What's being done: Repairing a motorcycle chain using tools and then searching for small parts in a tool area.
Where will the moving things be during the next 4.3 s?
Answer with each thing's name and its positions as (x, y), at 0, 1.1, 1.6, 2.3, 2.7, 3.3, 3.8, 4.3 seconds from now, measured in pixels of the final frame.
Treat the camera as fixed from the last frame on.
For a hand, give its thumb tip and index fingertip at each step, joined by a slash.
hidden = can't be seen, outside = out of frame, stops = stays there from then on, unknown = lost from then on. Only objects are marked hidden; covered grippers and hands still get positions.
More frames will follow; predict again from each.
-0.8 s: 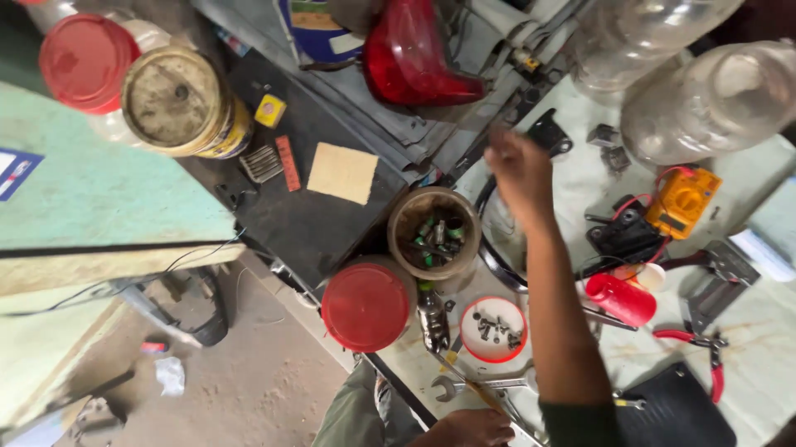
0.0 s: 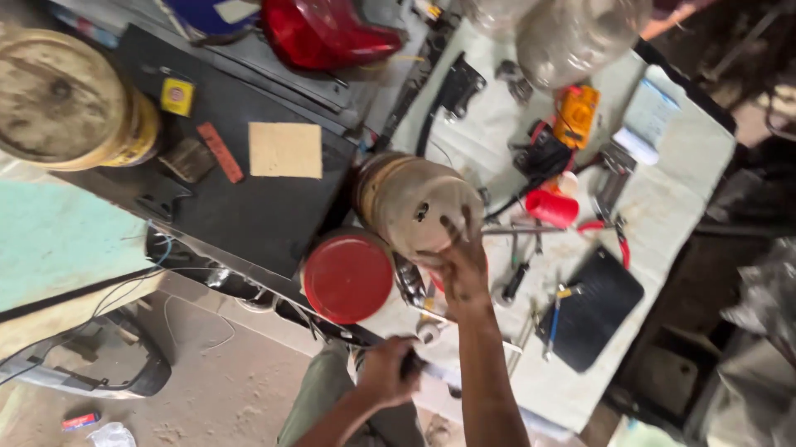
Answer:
open clear plastic jar of small parts: (417, 205) (448, 401) (510, 431) (482, 304) (394, 174) (387, 179) stops
dark greasy rag: (409, 365) hidden hidden (346, 421) (313, 351) (430, 366) (515, 404) (604, 432)
left hand: (420, 367)/(419, 346) (417, 366)/(458, 361) (432, 389)/(486, 384) (345, 405)/(356, 380) (296, 321)/(304, 328) (398, 356)/(418, 330) (515, 440)/(514, 391) outside
right hand: (442, 251)/(451, 218) outside outside (518, 351)/(539, 309) (419, 199)/(446, 166) (422, 385)/(423, 359) (511, 396)/(504, 389) outside

